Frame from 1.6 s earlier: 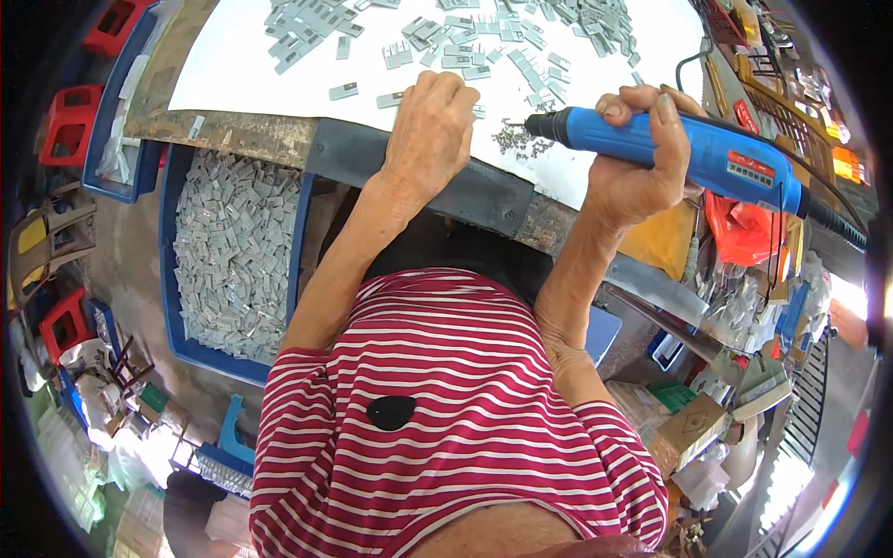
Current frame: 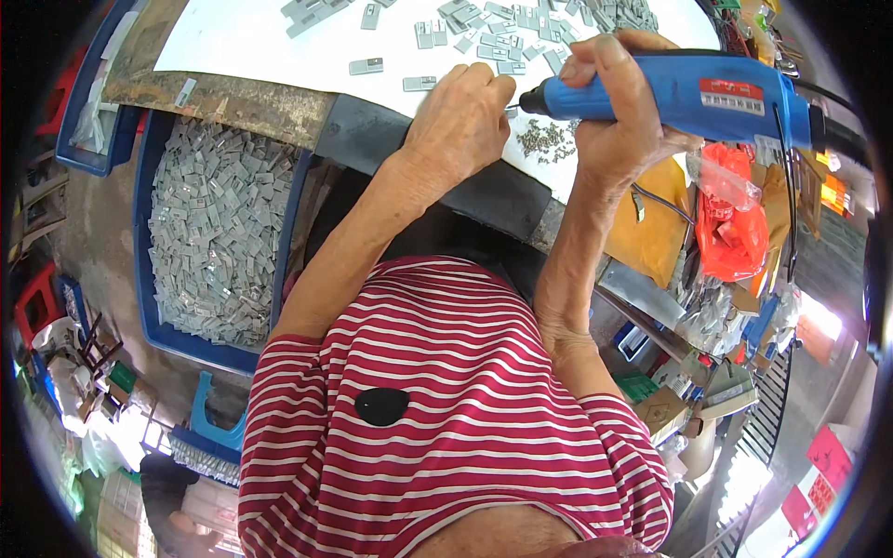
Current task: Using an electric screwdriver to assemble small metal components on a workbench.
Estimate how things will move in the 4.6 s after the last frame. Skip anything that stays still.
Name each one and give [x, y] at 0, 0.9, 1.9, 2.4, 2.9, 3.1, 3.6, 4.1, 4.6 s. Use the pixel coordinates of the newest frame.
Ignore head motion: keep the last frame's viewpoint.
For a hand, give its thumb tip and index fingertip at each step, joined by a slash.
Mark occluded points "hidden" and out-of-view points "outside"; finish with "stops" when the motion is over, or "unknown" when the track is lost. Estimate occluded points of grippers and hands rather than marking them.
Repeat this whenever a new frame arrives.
blue electric screwdriver: [677, 95] [678, 120] [713, 206] [712, 199] [715, 203] [713, 203] [708, 205] [709, 209] [715, 207]
left hand: [497, 115]/[503, 101] [501, 114]/[506, 100] [488, 107]/[491, 96] [378, 64]/[386, 44] [367, 30]/[369, 7] [372, 27]/[371, 11] [424, 41]/[429, 32] [466, 75]/[474, 59] [469, 78]/[469, 62]
right hand: [604, 49]/[603, 40] [595, 78]/[617, 60] [691, 181]/[711, 136] [678, 166]/[697, 128] [691, 177]/[706, 139] [688, 175]/[703, 138] [683, 170]/[695, 142] [684, 173]/[699, 146] [690, 163]/[705, 143]

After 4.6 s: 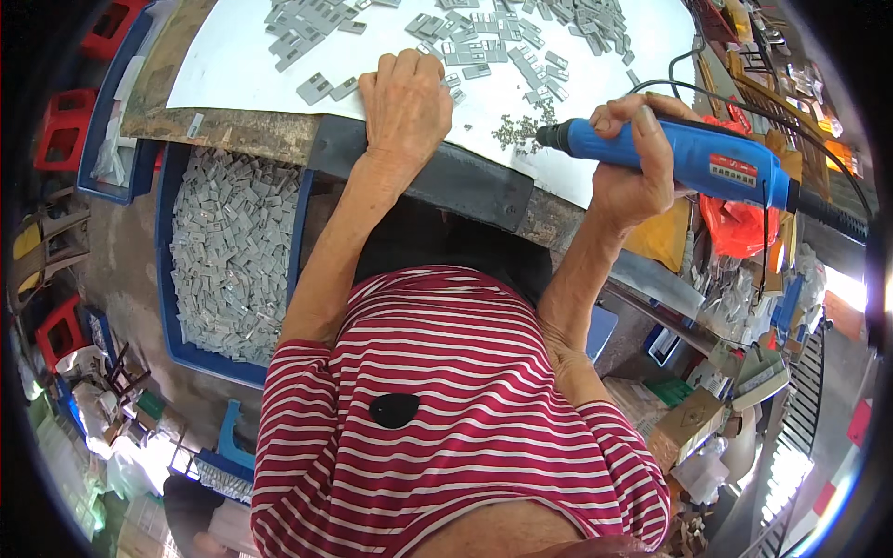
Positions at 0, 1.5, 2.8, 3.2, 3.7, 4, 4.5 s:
small gray metal plate: [456, 96] [489, 104] hidden hidden hidden hidden hidden
small gray metal plate: [452, 81] hidden hidden hidden [450, 100] stops
left hand: [440, 89]/[438, 74] [480, 104]/[484, 93] [485, 125]/[493, 106] [498, 142]/[499, 128] [499, 145]/[496, 136] [499, 145]/[496, 137] [495, 140]/[492, 134]
right hand: [644, 113]/[658, 93] [660, 112]/[663, 86] [662, 117]/[668, 92] [653, 111]/[659, 84] [647, 109]/[652, 86] [652, 113]/[657, 91] [668, 122]/[671, 99]

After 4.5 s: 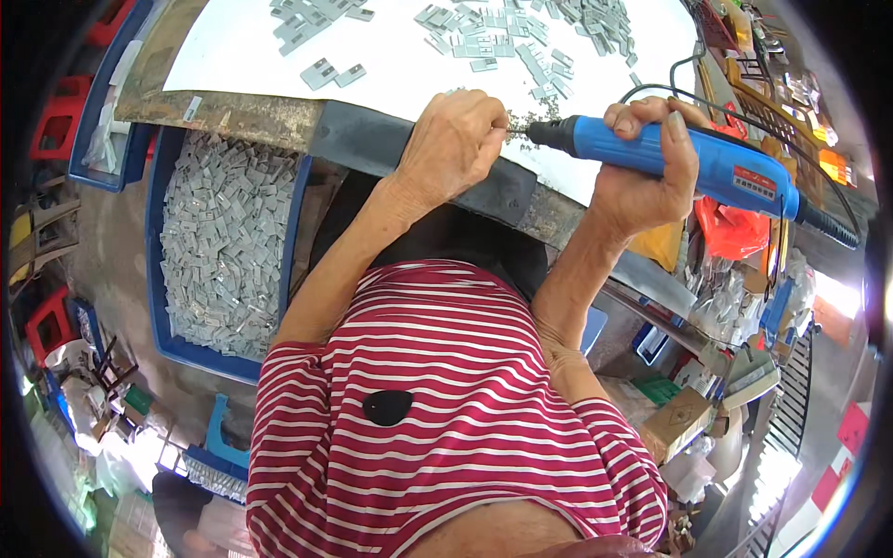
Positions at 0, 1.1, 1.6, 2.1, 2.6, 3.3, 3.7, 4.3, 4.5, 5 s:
blue electric screwdriver: [692, 158] [693, 162] [682, 149] [681, 157] [680, 158] [690, 165] [690, 163] [685, 155] [681, 152] [671, 147]
left hand: [499, 134]/[497, 128] [499, 140]/[502, 128] [488, 121]/[496, 110] [488, 117]/[496, 107] [495, 129]/[501, 117] [503, 145]/[506, 131] [503, 146]/[502, 137] stops
right hand: [677, 125]/[679, 102] [671, 124]/[675, 105] [654, 112]/[662, 93] [653, 118]/[659, 101] [648, 117]/[652, 103] [682, 136]/[683, 111] [679, 133]/[682, 107] [654, 116]/[663, 98] [650, 116]/[659, 98] [643, 110]/[647, 94]

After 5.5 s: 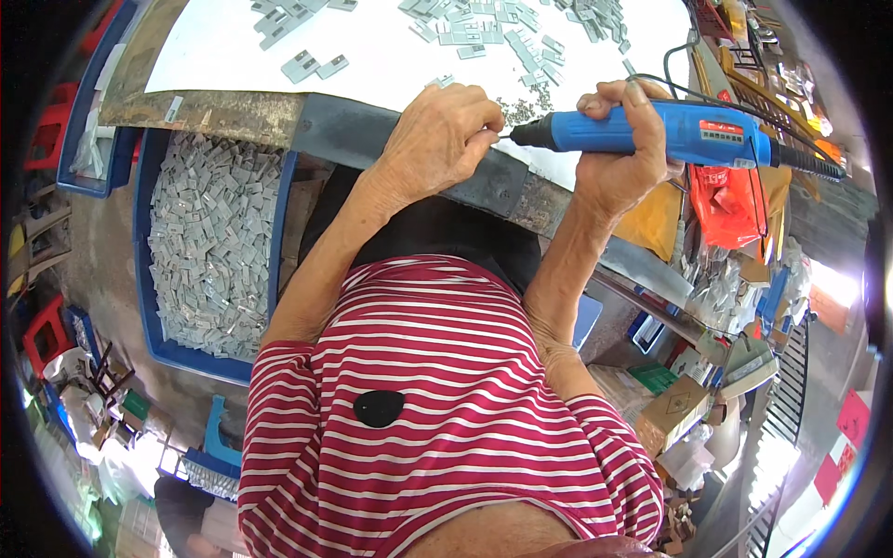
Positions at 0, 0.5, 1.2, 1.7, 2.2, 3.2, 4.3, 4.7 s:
blue electric screwdriver: [666, 133] [667, 133] [687, 150] [692, 152] [719, 188] [716, 202] stops
left hand: [491, 134]/[489, 127] [489, 133]/[489, 126] [491, 135]/[497, 123] [493, 135]/[495, 122] [497, 114]/[501, 108] [498, 126]/[513, 137] [506, 130]/[511, 148] [506, 129]/[513, 148]
right hand: [636, 94]/[637, 79] [634, 95]/[637, 77] [672, 111]/[678, 97] [682, 113]/[685, 99] [745, 170]/[747, 132] [741, 186]/[745, 142] [728, 186]/[741, 142] [727, 184]/[737, 141]

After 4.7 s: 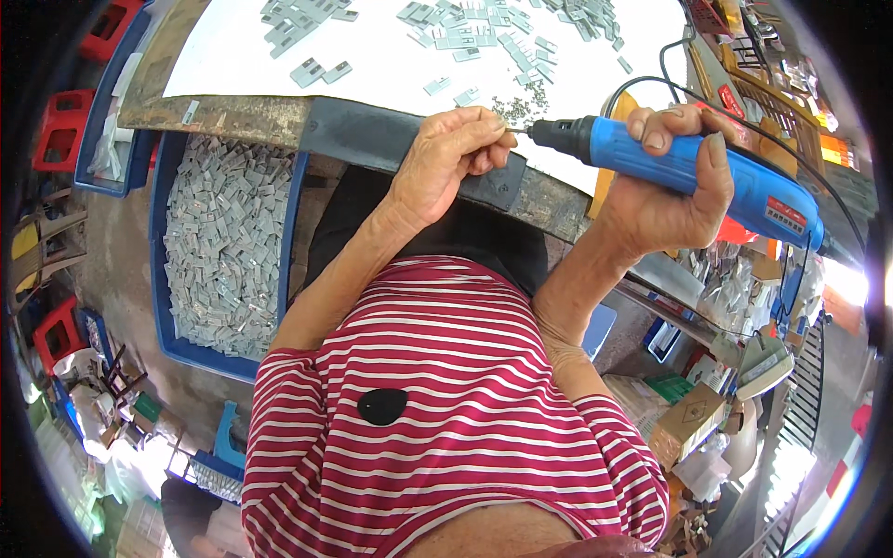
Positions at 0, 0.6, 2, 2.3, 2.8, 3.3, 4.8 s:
blue electric screwdriver: [700, 170] [701, 175] [695, 169] [697, 167] [667, 96] [638, 57] [701, 179]
left hand: [499, 123]/[507, 142] [492, 121]/[513, 139] [454, 102]/[453, 90] [461, 107]/[460, 96] [461, 110]/[466, 100] [463, 111]/[467, 104] [425, 85]/[424, 69]
right hand: [714, 154]/[719, 111] [714, 165]/[723, 120] [714, 161]/[720, 120] [709, 151]/[716, 112] [640, 62]/[629, 42] [582, 20]/[587, 11] [707, 158]/[712, 130]

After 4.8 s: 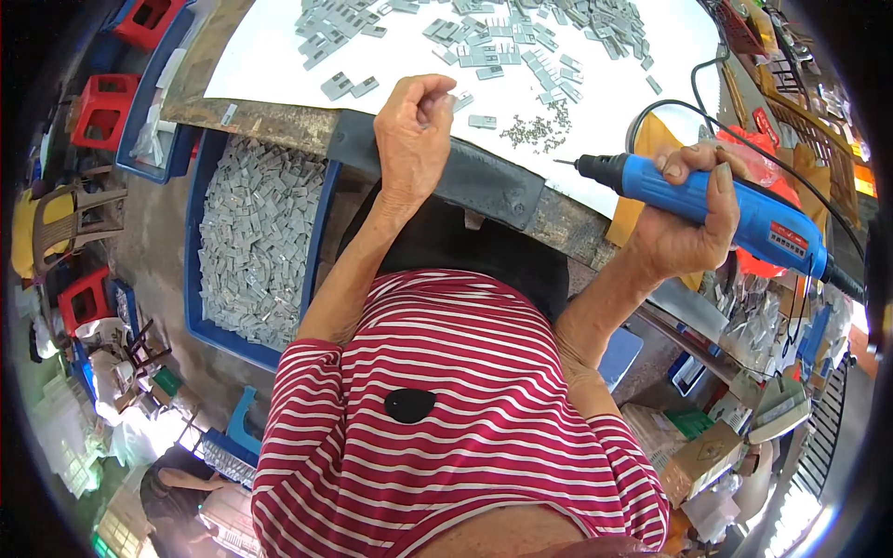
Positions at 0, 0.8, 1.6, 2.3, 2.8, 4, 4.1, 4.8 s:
blue electric screwdriver: [717, 205] [708, 197] [709, 203] [712, 201] [691, 164] [693, 170] [694, 172] [704, 191]
small gray metal plate: [462, 102] [439, 88] hidden hidden hidden hidden hidden [427, 84]
left hand: [448, 101]/[447, 86] [432, 98]/[432, 87] [459, 89]/[462, 87] [470, 96]/[467, 92] [472, 94]/[483, 80] [486, 105]/[495, 96] [487, 106]/[495, 97] [489, 113]/[489, 106]
right hand: [723, 181]/[731, 151] [705, 167]/[712, 141] [710, 180]/[713, 149] [705, 170]/[715, 140] [692, 140]/[690, 104] [684, 140]/[691, 110] [684, 140]/[690, 112] [695, 159]/[701, 138]

